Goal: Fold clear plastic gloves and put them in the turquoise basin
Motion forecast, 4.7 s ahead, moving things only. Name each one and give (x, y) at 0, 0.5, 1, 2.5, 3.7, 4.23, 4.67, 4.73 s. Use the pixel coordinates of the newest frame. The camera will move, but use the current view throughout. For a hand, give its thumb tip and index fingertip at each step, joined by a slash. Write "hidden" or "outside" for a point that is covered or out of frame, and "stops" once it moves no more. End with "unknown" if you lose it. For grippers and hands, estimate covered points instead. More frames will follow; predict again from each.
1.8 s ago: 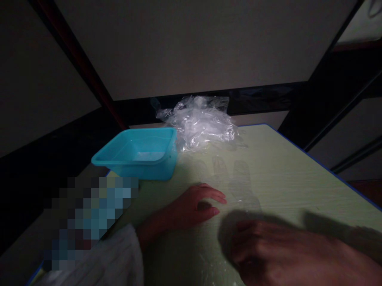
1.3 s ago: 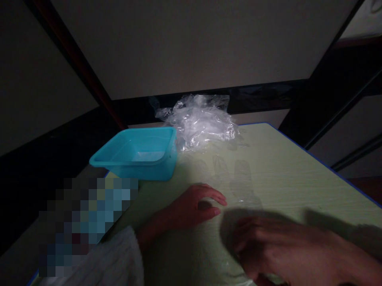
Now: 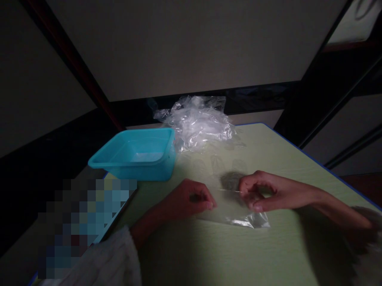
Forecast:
clear plastic glove: (229, 199) (227, 197) (228, 195) (230, 198) (228, 227) stops
left hand: (213, 205)/(212, 211) (213, 196)/(210, 199) (218, 204)/(211, 208) (215, 209)/(214, 214) (203, 269)/(215, 251) (199, 272)/(214, 252) (201, 285)/(217, 263) (201, 285)/(217, 264)
right hand: (250, 212)/(249, 205) (253, 202)/(242, 192) (245, 169)/(243, 181) (255, 201)/(255, 206) outside/(255, 261) (292, 285)/(254, 260) outside/(255, 258) outside/(254, 257)

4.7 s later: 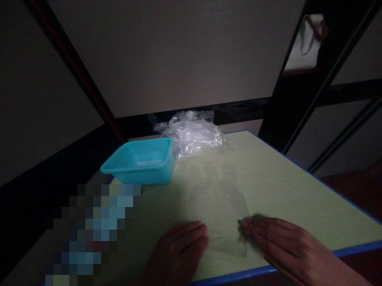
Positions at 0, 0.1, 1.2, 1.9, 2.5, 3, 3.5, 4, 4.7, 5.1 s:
clear plastic glove: (219, 212) (219, 212) (226, 211) (222, 196) (221, 194) stops
left hand: (198, 254)/(212, 241) (199, 255)/(212, 242) (211, 222)/(213, 241) (204, 177)/(206, 182) (202, 172)/(205, 173) (202, 178)/(200, 163) (200, 179)/(197, 166) (211, 200)/(218, 187) (189, 220)/(191, 200) (194, 213)/(189, 194)
right hand: (266, 251)/(241, 234) (263, 249)/(240, 233) (265, 223)/(259, 230) (232, 177)/(240, 188) (234, 183)/(236, 175) (235, 184)/(235, 174) (236, 184)/(235, 176) (241, 195)/(233, 190) (254, 205)/(252, 197) (249, 203)/(250, 193)

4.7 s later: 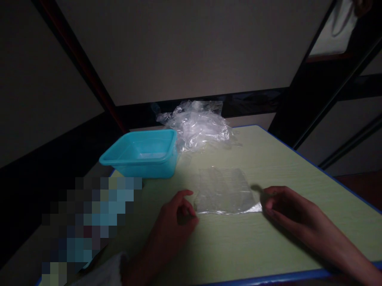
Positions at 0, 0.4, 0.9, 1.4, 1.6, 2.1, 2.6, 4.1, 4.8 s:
left hand: (193, 219)/(195, 197) (199, 212)/(193, 191) (199, 209)/(192, 189) (199, 212)/(191, 189) (198, 214)/(191, 189) (196, 224)/(195, 199) (215, 252)/(219, 210) (199, 263)/(210, 216) (239, 253)/(228, 208)
right hand: (266, 207)/(264, 198) (262, 205)/(262, 193) (261, 204)/(261, 191) (262, 205)/(262, 190) (263, 205)/(263, 190) (268, 214)/(260, 198) (247, 254)/(232, 211) (264, 268)/(250, 214) (237, 277)/(228, 211)

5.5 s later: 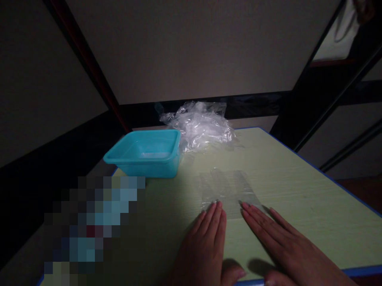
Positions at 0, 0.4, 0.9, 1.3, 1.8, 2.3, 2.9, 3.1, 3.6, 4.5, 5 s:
clear plastic glove: (227, 193) (227, 194) (227, 194) (226, 194) (226, 194) (229, 194) (239, 211) (247, 235) (224, 219) (220, 209) (220, 207)
left hand: (236, 273)/(227, 214) (235, 273)/(228, 215) (230, 266)/(228, 214) (222, 249)/(226, 212) (213, 228)/(222, 209) (201, 215)/(212, 209) (198, 204)/(207, 208) (197, 211)/(206, 218) (195, 190)/(192, 198) (195, 179)/(191, 185) (191, 179)/(190, 185)
right hand: (260, 284)/(245, 216) (270, 255)/(253, 213) (272, 216)/(249, 211) (270, 214)/(252, 209) (270, 216)/(255, 210) (277, 212)/(266, 211) (289, 199)/(283, 203) (298, 199)/(296, 207) (243, 179)/(247, 189) (231, 182)/(236, 178) (232, 179)/(237, 179)

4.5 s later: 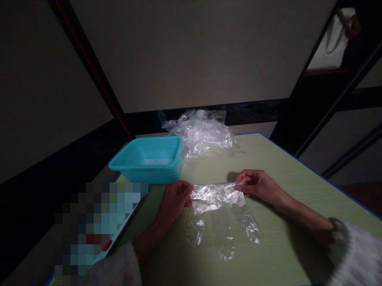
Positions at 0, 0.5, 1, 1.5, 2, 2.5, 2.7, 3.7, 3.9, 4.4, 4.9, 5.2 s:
clear plastic glove: (222, 216) (222, 214) (222, 213) (222, 214) (222, 212) (222, 211) (221, 212) (216, 204) (216, 204) (215, 202) (212, 197) (214, 196)
left hand: (197, 186)/(192, 191) (193, 186)/(191, 191) (193, 185)/(191, 191) (189, 188)/(190, 183) (210, 216)/(207, 189) (205, 211)/(204, 186) (194, 199)/(196, 185) (203, 207)/(211, 195) (202, 208)/(211, 196) (199, 201)/(205, 190) (197, 201)/(201, 183) (211, 231)/(220, 209)
right hand: (232, 188)/(237, 184) (233, 186)/(238, 185) (234, 182)/(240, 186) (239, 174)/(238, 179) (232, 214)/(218, 186) (238, 199)/(225, 181) (239, 186)/(230, 180) (240, 185)/(230, 181) (241, 184)/(230, 181) (243, 188)/(232, 186) (243, 199)/(233, 200) (241, 199)/(231, 197)

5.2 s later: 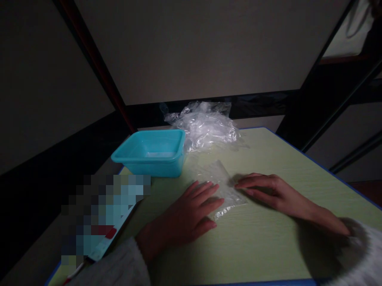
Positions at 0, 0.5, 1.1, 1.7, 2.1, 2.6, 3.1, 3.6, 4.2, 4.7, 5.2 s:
clear plastic glove: (218, 190) (218, 189) (217, 189) (217, 189) (216, 188) (215, 189) (216, 194) (220, 201) (219, 190) (221, 178) (223, 181)
left hand: (215, 224)/(224, 202) (213, 223)/(221, 208) (220, 221)/(226, 211) (220, 218)/(225, 211) (220, 219)/(225, 212) (221, 220)/(225, 213) (208, 204)/(215, 196) (202, 195)/(207, 198) (201, 182)/(206, 191) (201, 173)/(200, 168) (203, 183)/(199, 168)
right hand: (246, 193)/(235, 191) (243, 203)/(235, 197) (248, 207)/(245, 211) (247, 202)/(247, 210) (248, 202)/(240, 203) (246, 200)/(230, 195) (248, 208)/(232, 203) (257, 223)/(235, 219) (244, 197)/(247, 206) (232, 169)/(241, 179) (237, 170)/(236, 176)

